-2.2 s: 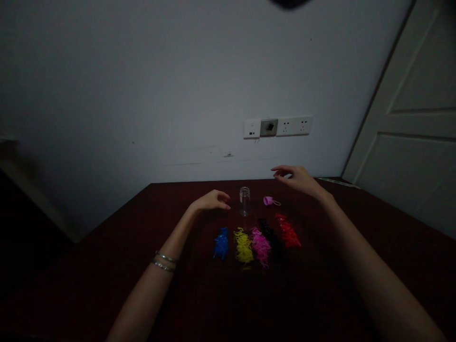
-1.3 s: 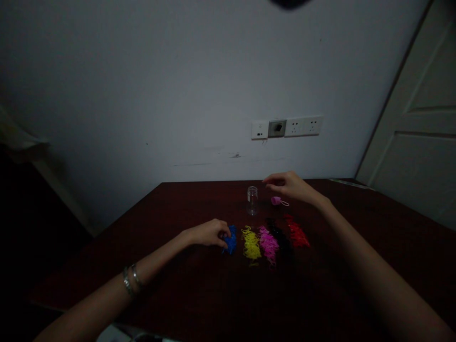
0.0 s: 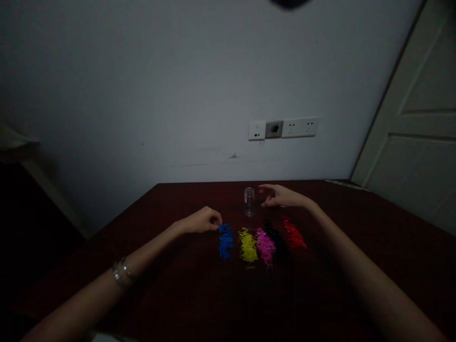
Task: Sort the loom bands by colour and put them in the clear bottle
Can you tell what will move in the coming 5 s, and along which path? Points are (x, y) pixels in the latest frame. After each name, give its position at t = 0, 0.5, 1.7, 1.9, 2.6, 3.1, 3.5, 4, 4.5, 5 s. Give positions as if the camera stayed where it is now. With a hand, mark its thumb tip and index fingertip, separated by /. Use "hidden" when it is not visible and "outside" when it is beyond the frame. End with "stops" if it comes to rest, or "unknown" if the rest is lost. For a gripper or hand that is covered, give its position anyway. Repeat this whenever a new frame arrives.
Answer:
small clear bottle: (249, 201) (249, 201) (231, 203) stops
bunch of blue loom bands: (223, 227) (229, 194) (228, 186) (227, 187) (228, 189) (229, 190) (229, 190) (230, 191) (233, 216) (233, 214)
left hand: (217, 228)/(221, 228) (226, 197)/(229, 196) (222, 187)/(226, 187) (222, 188)/(226, 188) (224, 188)/(228, 191) (225, 188)/(230, 191) (225, 189)/(230, 191) (224, 188)/(229, 190) (226, 186)/(230, 189) (218, 192)/(217, 190)
right hand: (264, 206)/(256, 188) (253, 212)/(248, 197) (232, 209)/(231, 202) stops

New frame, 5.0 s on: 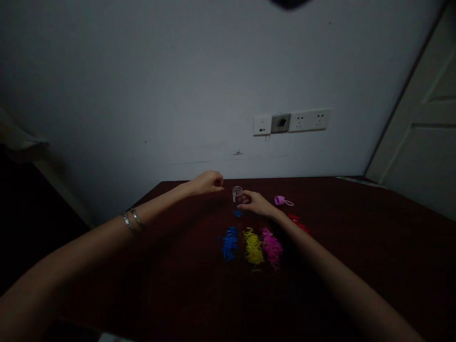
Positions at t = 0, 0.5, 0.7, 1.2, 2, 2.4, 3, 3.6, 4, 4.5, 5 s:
bunch of blue loom bands: hidden hidden hidden hidden hidden hidden hidden hidden hidden (226, 232) (220, 222)
left hand: (223, 190)/(222, 188) (216, 241)/(222, 239) (217, 242)/(221, 241) (217, 229)/(219, 232) (235, 187)/(237, 187) (237, 185)/(238, 186) (222, 243)/(229, 238) (225, 254)/(231, 253) (226, 251)/(228, 252) (223, 234)/(227, 235) (213, 220)/(220, 221)

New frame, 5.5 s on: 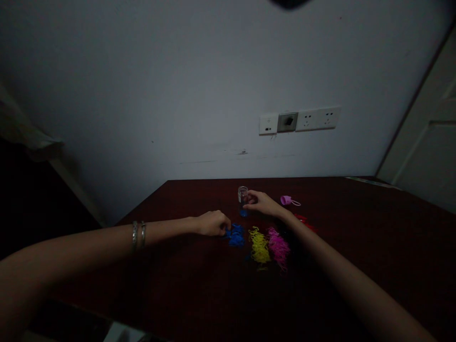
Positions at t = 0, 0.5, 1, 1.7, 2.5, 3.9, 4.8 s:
bunch of blue loom bands: (229, 231) (236, 204) (242, 184) (243, 189) hidden hidden hidden
left hand: (224, 233)/(230, 232) (229, 203)/(235, 204) (238, 185)/(242, 185) (242, 189)/(247, 190) (241, 188)/(247, 188) (240, 253)/(243, 255) (240, 190)/(240, 191)

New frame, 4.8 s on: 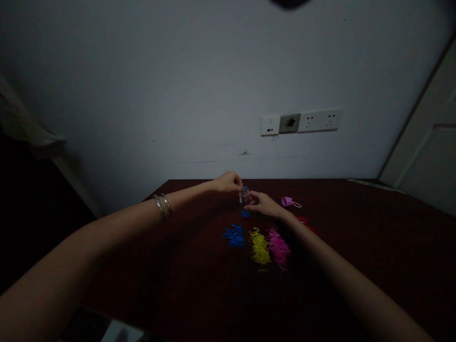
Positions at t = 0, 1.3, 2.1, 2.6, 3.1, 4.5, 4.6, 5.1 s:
bunch of blue loom bands: hidden hidden hidden hidden (235, 235) (243, 184) (243, 182) (243, 187)
left hand: (241, 190)/(241, 192) (231, 171)/(236, 174) (245, 203)/(249, 195) stops
right hand: (246, 208)/(244, 201) (246, 208)/(244, 201) (246, 209)/(244, 198) (243, 230)/(239, 227) (241, 241)/(237, 240) (246, 187)/(245, 188) stops

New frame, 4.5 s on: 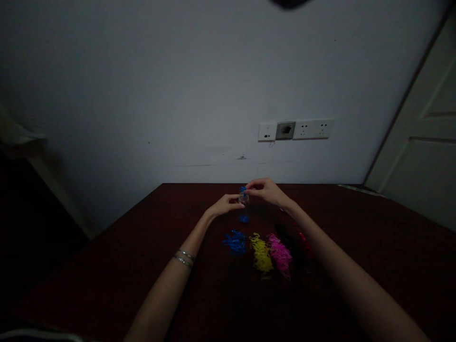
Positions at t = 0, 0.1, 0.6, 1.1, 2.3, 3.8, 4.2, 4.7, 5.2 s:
bunch of blue loom bands: hidden hidden hidden hidden (237, 238) (242, 191) (241, 186) (242, 188) (243, 189)
right hand: (246, 192)/(245, 193) (246, 190)/(246, 190) (246, 193)/(245, 193) (246, 194)/(244, 194) (242, 247)/(238, 237) (245, 194)/(244, 195) (243, 190)/(242, 191) (244, 192)/(244, 191) (244, 194)/(244, 192)

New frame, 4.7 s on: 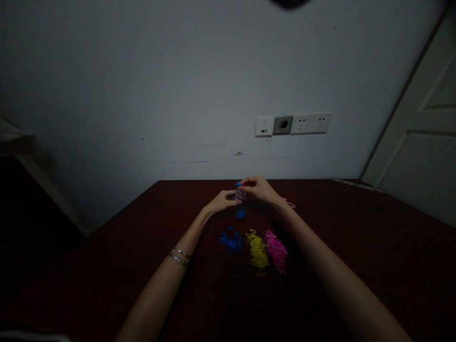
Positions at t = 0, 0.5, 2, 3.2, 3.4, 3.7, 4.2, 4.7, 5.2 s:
bunch of blue loom bands: hidden hidden hidden hidden hidden (230, 241) (229, 242) (232, 211) (239, 181)
right hand: (240, 188)/(240, 187) (240, 190)/(240, 188) (242, 187)/(238, 189) (238, 244)/(232, 237) (236, 250)/(232, 242) (235, 246)/(231, 245) (234, 245)/(229, 246) (236, 213)/(234, 212) (240, 184)/(240, 183)

